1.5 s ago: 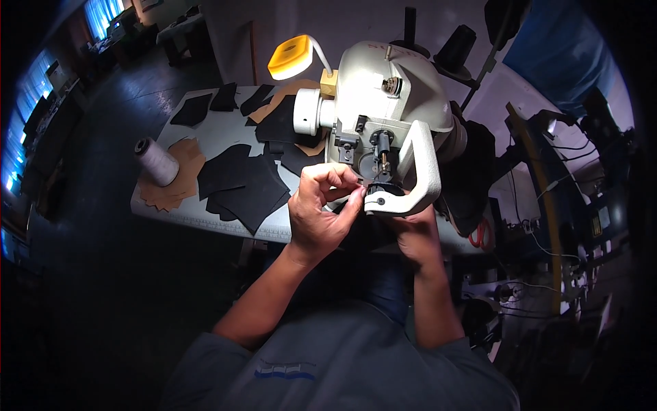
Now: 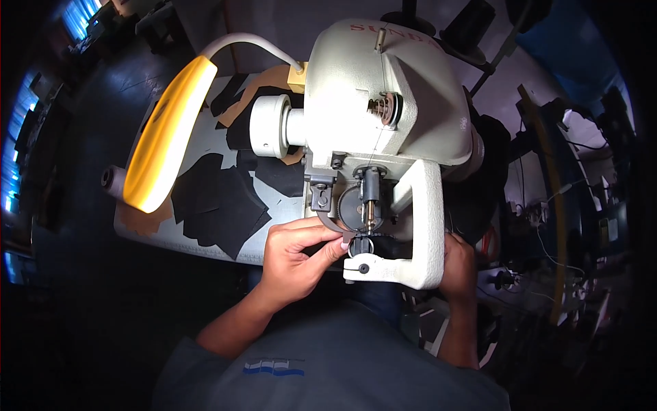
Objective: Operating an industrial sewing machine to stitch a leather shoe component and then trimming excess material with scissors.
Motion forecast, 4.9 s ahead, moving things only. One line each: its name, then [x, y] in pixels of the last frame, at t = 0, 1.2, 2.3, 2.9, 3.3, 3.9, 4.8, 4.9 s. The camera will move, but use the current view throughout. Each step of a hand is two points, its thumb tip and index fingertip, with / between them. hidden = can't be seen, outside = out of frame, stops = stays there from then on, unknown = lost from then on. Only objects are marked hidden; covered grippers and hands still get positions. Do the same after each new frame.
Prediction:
black stitched leather piece: [359, 247] [357, 248] [357, 248] [357, 248] [358, 249] [338, 251] [346, 304] [346, 303]
small metal thread snips: hidden [396, 232] [381, 231] [381, 231] hidden hidden [430, 280] [430, 280]
left hand: [351, 245]/[348, 231] [345, 245]/[346, 232] [345, 245]/[346, 232] [345, 244]/[347, 233] [351, 245]/[346, 236] [335, 253]/[335, 245] [336, 308]/[335, 300] [336, 308]/[335, 300]
right hand: [431, 252]/[435, 239] [411, 236]/[420, 208] [406, 242]/[391, 225] [407, 236]/[393, 227] [453, 228]/[472, 212] [437, 240]/[447, 232] [349, 302]/[361, 301] [349, 302]/[361, 300]

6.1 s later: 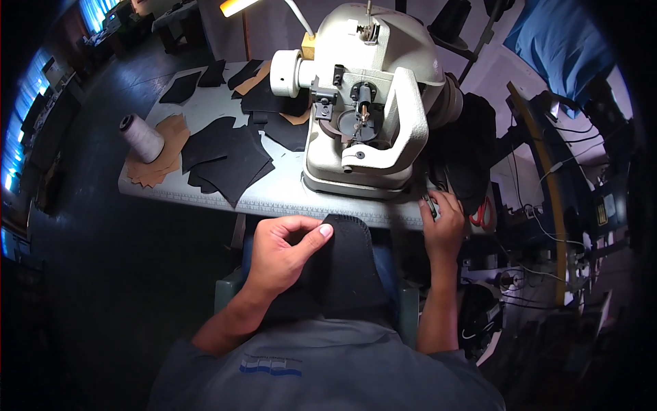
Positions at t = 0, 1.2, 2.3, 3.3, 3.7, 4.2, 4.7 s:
black stitched leather piece: [344, 262] [348, 266] [354, 254] [310, 240] [309, 240] [314, 237] [321, 265]
small metal thread snips: [432, 207] [373, 222] [412, 256] [439, 196] [430, 197] [425, 189] [425, 189]
left hand: [328, 230]/[328, 229] [330, 232]/[332, 229] [347, 239]/[349, 233] [283, 242]/[288, 226] [277, 238]/[286, 225] [278, 237]/[293, 227] [308, 265]/[317, 248]
right hand: [427, 203]/[433, 192] [384, 230]/[386, 208] [372, 244]/[379, 223] [439, 201]/[451, 177] [430, 203]/[433, 181] [392, 229]/[381, 219] [327, 246]/[320, 236]

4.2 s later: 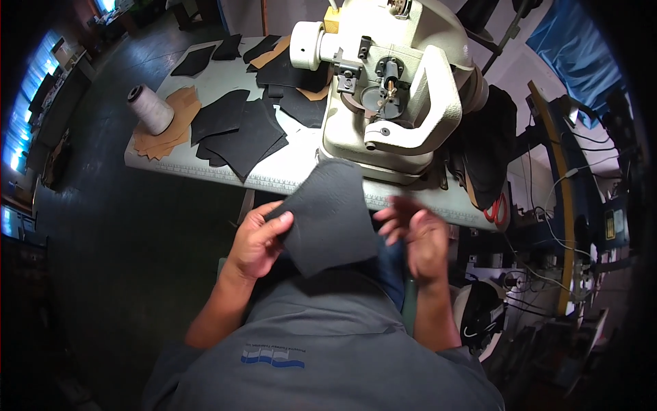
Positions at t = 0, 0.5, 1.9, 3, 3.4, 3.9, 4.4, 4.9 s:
black stitched leather piece: [326, 218] [332, 249] [320, 225] [334, 238] [335, 252] [340, 227] [318, 241] [308, 231]
red-handled scissors: [495, 209] [495, 209] [497, 209] [484, 245] [413, 239] [424, 239] [397, 226] [387, 227]
left hand: [288, 216]/[304, 206] [318, 247]/[329, 230] [295, 253]/[330, 192] [314, 245]/[337, 213] [325, 266]/[352, 228] [333, 237]/[338, 188] [303, 257]/[315, 220] [311, 248]/[321, 221]
right hand: [409, 216]/[397, 205] [340, 229]/[333, 217] [500, 202]/[505, 196] [464, 256]/[484, 219] [365, 256]/[397, 218] [394, 248]/[411, 216] [356, 243]/[382, 205] [357, 240]/[372, 212]

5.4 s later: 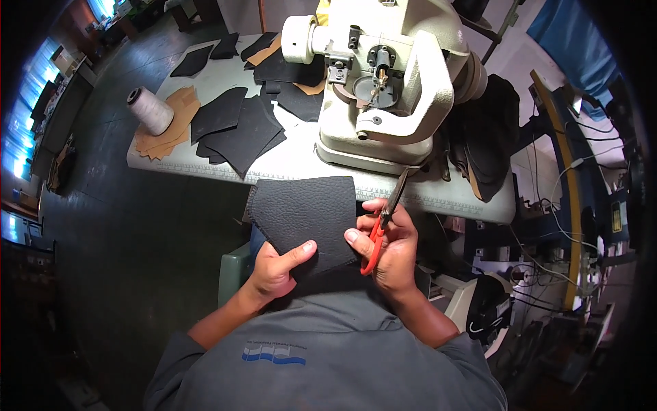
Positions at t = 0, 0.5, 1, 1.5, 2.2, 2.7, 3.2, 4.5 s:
black stitched leather piece: [306, 223] [309, 235] [303, 246] [302, 244] [314, 257] [322, 257] [318, 212] [297, 198]
red-handled scissors: [382, 221] [386, 216] [374, 210] [379, 223] [378, 218] [402, 234] [384, 218] [376, 214]
left hand: [312, 247]/[321, 219] [273, 222]/[291, 181] [325, 218]/[324, 222] [328, 209]/[326, 216] [338, 239]/[327, 229] [322, 238]/[359, 240] [290, 213]/[296, 190] [327, 227]/[314, 197]
right hand: [348, 236]/[366, 206] [351, 227]/[371, 194] [345, 225]/[355, 197] [363, 232]/[357, 209] [345, 238]/[355, 201] [373, 243]/[380, 221] [365, 225]/[365, 201] [341, 228]/[349, 204]

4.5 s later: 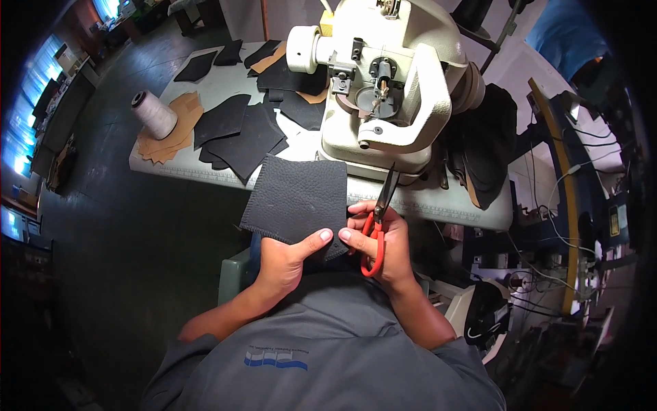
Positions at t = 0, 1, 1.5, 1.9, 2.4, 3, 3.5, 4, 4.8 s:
black stitched leather piece: [300, 203] [303, 244] [309, 216] [308, 243] [308, 254] [302, 236] [302, 237] [303, 240] [306, 248]
red-handled scissors: [377, 221] [381, 225] [392, 221] [391, 228] [371, 237] [380, 231] [382, 233] [367, 244] [361, 266]
left hand: [328, 233]/[316, 204] [303, 209]/[298, 173] [326, 297]/[339, 234] [208, 220]/[292, 211] [322, 242]/[329, 225] [321, 233]/[325, 209] [320, 215]/[323, 203] [323, 220]/[326, 209] [330, 228]/[330, 220]
right hand: [342, 234]/[350, 211] [345, 244]/[348, 209] [356, 225]/[368, 196] [354, 245]/[362, 208] [338, 247]/[345, 218] [345, 246]/[352, 218] [352, 239]/[352, 220] [351, 257]/[359, 231] [343, 284]/[330, 246]

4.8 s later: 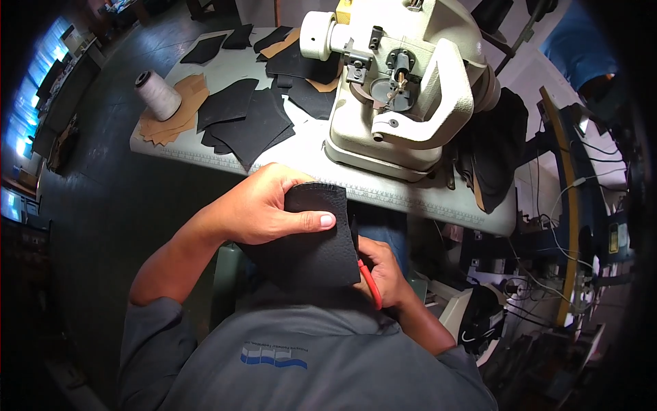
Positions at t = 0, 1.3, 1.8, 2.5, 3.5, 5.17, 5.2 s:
black stitched leather piece: [308, 240] [307, 246] [312, 249] [314, 251] [319, 254] [304, 222] [303, 221]
red-handled scissors: [361, 262] [361, 261] [365, 267] [370, 292] [370, 297] [404, 238] [404, 238]
left hand: [335, 222]/[334, 213] [333, 225]/[334, 217] [337, 229]/[337, 221] [339, 228]/[337, 224] [341, 232]/[341, 229] [324, 204]/[325, 198] [323, 201]/[324, 194]
right hand: [342, 279]/[332, 240] [343, 268]/[333, 240] [336, 269]/[331, 241] [332, 269]/[333, 236] [333, 269]/[334, 237] [383, 238]/[376, 222] [384, 238]/[377, 222]

